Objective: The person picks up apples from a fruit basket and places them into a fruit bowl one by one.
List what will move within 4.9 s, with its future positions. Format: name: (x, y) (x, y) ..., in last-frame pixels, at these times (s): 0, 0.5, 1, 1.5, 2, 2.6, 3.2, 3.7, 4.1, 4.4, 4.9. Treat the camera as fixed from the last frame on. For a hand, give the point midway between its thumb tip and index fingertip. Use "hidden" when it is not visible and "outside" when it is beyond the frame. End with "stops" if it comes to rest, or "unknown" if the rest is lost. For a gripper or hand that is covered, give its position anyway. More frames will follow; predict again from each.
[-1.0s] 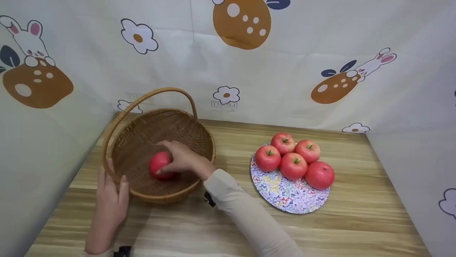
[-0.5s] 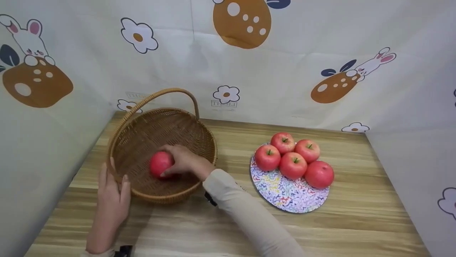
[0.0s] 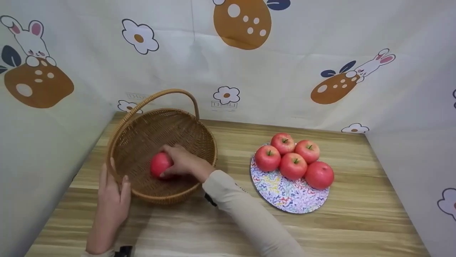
red apple: (162, 165) (165, 166) (168, 168) (170, 167) (171, 165) (170, 162) (171, 158) (175, 156) (180, 156) (184, 157) (197, 158)
right hand: (157, 166) (159, 167) (163, 167) (164, 169) (165, 168) (164, 164) (163, 161) (166, 157) (172, 158) (176, 158) (189, 159)

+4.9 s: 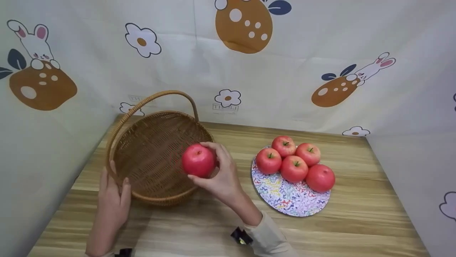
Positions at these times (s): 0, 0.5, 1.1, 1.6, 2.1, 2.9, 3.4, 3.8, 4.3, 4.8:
red apple: (199, 161) (217, 162) (236, 167) (253, 170) (266, 176) (277, 182) (276, 185) stops
right hand: (191, 161) (210, 162) (230, 166) (248, 170) (263, 176) (273, 182) (272, 186) (273, 188) (278, 188) (285, 187)

